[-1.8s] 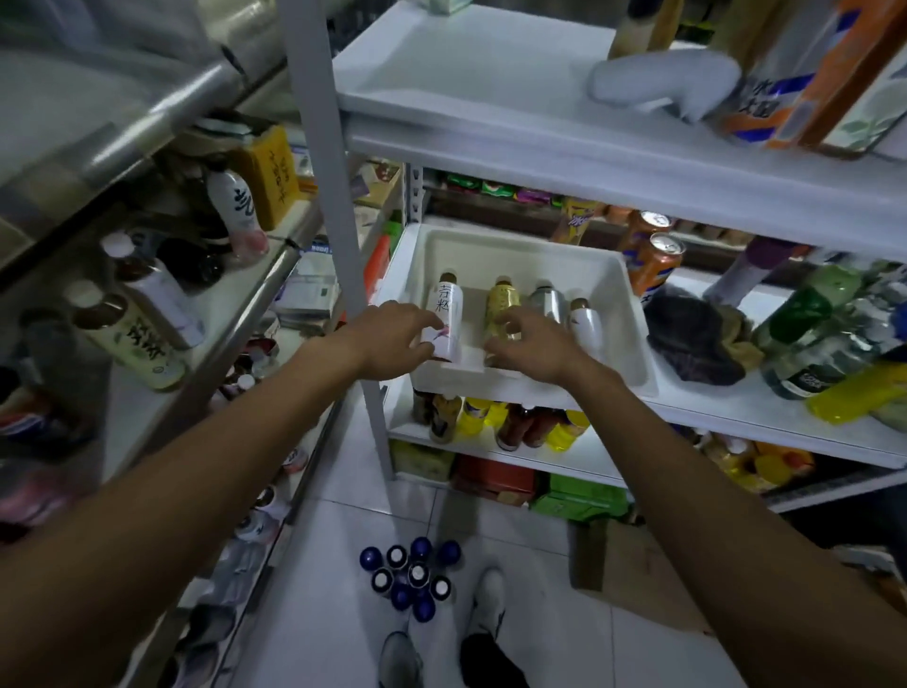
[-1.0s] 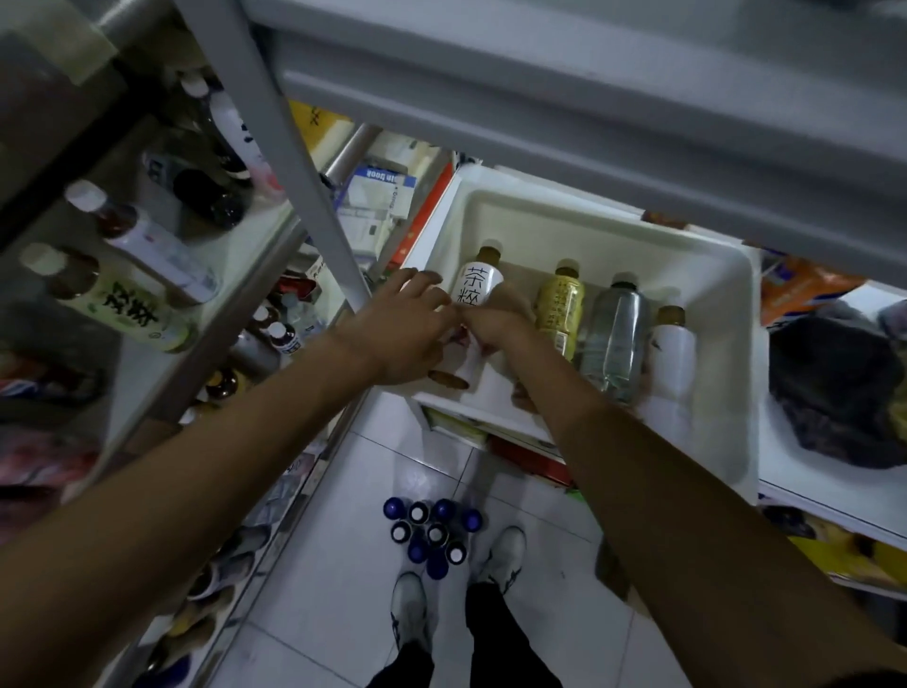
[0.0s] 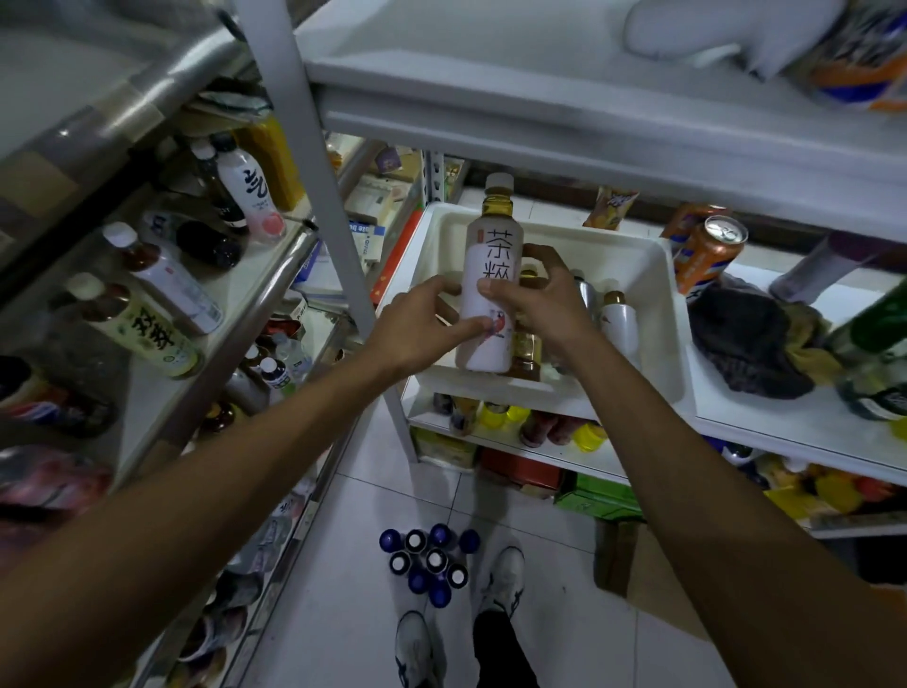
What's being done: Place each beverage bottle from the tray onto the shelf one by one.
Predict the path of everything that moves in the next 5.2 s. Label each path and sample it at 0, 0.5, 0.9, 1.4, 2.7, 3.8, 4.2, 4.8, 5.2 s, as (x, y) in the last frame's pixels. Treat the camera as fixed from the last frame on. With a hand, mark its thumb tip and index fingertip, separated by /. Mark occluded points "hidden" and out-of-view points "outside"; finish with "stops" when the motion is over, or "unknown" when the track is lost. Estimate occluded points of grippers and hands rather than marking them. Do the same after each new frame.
white-label tea bottle: (490, 278) (407, 325) (168, 331) outside outside outside outside stops
left hand: (495, 319)/(470, 291) (409, 411)/(401, 362) (178, 459)/(185, 372) outside outside outside outside outside (254, 409)/(272, 295)
right hand: (480, 287)/(509, 254) (403, 336)/(424, 305) (156, 391)/(193, 340) unknown

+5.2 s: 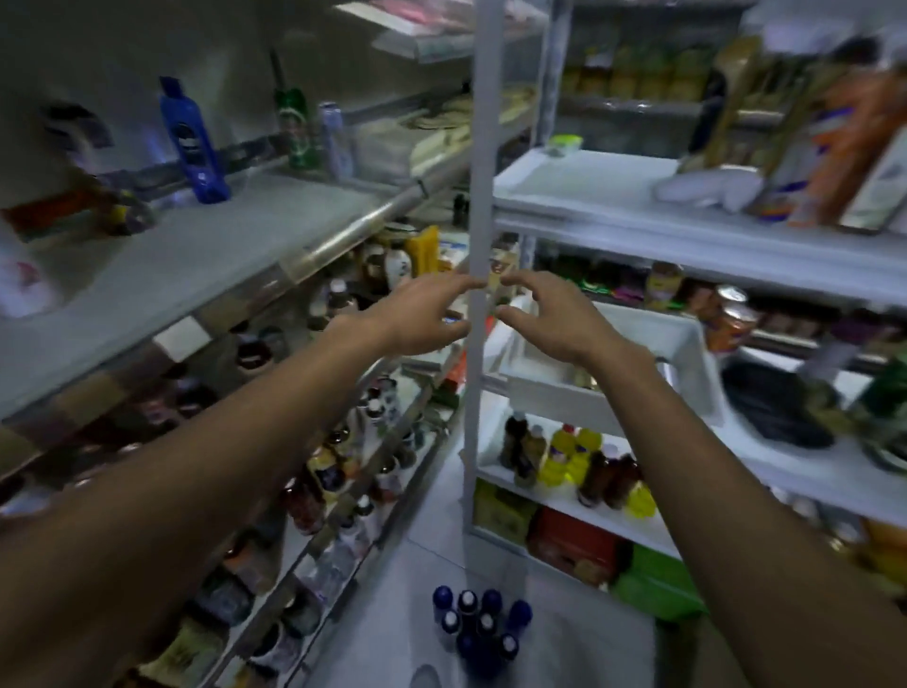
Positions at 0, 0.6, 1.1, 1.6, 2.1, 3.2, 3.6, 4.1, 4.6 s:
yellow-label tea bottle: (588, 361) (588, 361) (588, 361) (584, 366) (578, 362) (555, 322) (511, 313) (344, 242) (59, 190)
left hand: (478, 321)/(489, 277) (568, 353)/(584, 327) (568, 359)/(576, 342) (568, 361)/(571, 350) (563, 363)/(553, 365) (549, 344)/(547, 350) (508, 341)/(498, 351) (367, 317)/(352, 301) (97, 301)/(93, 295)
right hand: (500, 308)/(503, 278) (599, 370)/(608, 355) (593, 361)/(598, 354) (579, 363)/(590, 358) (563, 364)/(570, 371) (555, 329)/(547, 337) (503, 324)/(500, 328) (342, 276)/(344, 265) (58, 245)/(74, 212)

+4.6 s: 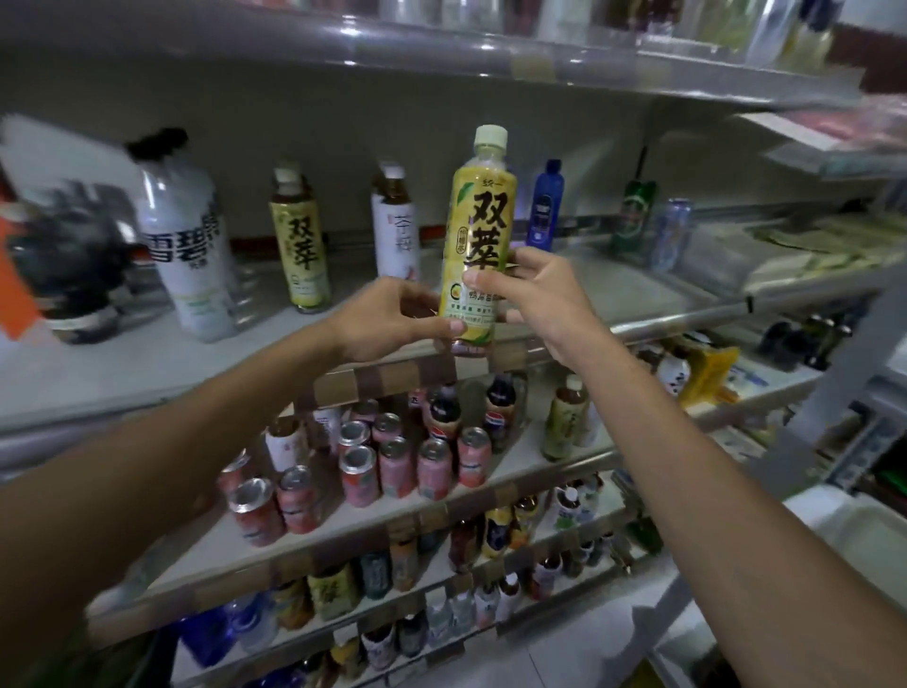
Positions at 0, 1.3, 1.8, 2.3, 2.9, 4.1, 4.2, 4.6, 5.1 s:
yellow-label tea bottle: (478, 241) (294, 249) stops
left hand: (456, 326)/(451, 317) (301, 308)/(287, 295) (298, 304)/(292, 295) (283, 305)/(289, 306) (498, 430)/(507, 395) outside outside outside outside
right hand: (456, 279)/(473, 256) (296, 292)/(313, 269) (304, 298)/(320, 284) (336, 330)/(340, 303) (541, 442)/(555, 403) outside outside outside outside

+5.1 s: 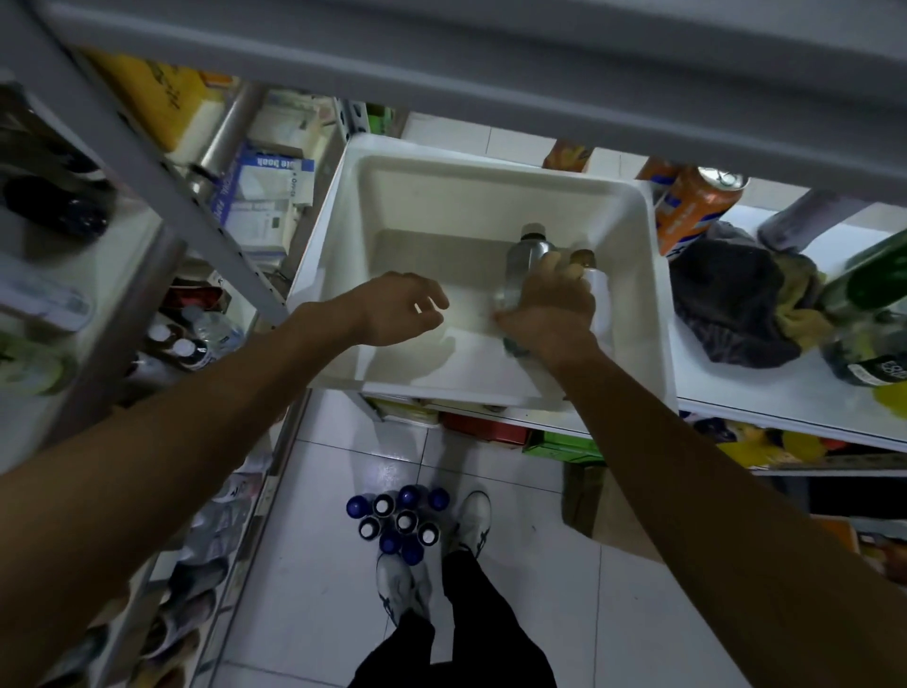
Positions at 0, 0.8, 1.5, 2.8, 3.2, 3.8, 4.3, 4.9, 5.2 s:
clear soda bottle with black label: (527, 288) (455, 292) (226, 364) hidden hidden hidden hidden hidden hidden
left hand: (440, 315)/(445, 309) (413, 300)/(412, 322) (222, 480)/(248, 414) unknown
right hand: (498, 310)/(548, 263) (448, 297)/(472, 275) (265, 393)/(282, 336) unknown

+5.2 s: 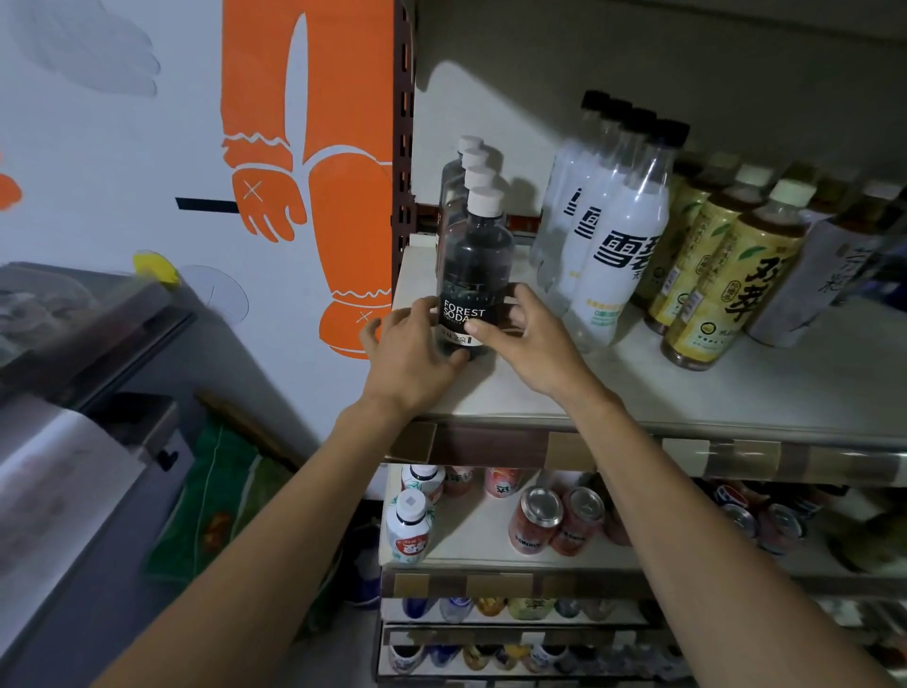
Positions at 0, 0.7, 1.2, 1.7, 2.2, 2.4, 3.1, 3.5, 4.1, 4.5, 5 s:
clear soda bottle with black label: (475, 272) (477, 275) (482, 295) stops
left hand: (463, 339)/(440, 300) (476, 339)/(441, 316) (481, 342)/(465, 329) (881, 582)/(872, 525) outside outside outside outside outside outside outside
right hand: (467, 326)/(484, 300) (470, 332)/(490, 302) (523, 360)/(539, 333) outside outside outside outside outside outside outside outside

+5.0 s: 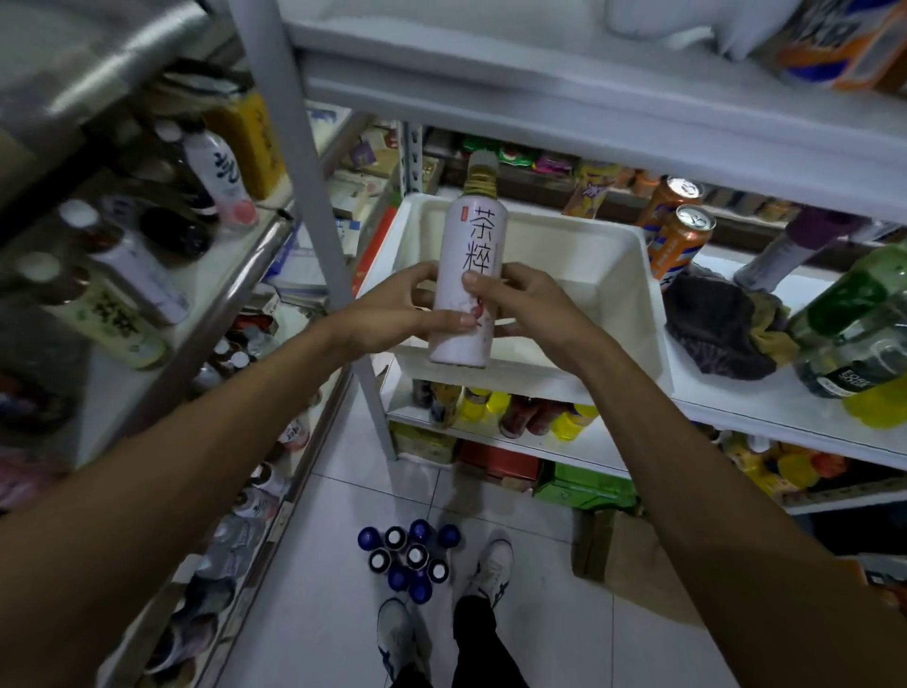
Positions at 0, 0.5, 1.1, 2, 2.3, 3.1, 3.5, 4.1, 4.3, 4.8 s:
white-label tea bottle: (469, 264) (347, 264) outside outside outside outside outside outside stops
left hand: (471, 324)/(464, 281) (338, 360)/(336, 311) outside outside outside outside outside outside outside (132, 613)/(156, 555)
right hand: (462, 283)/(474, 275) (329, 335)/(341, 277) outside outside outside outside outside outside outside (197, 592)/(232, 529)

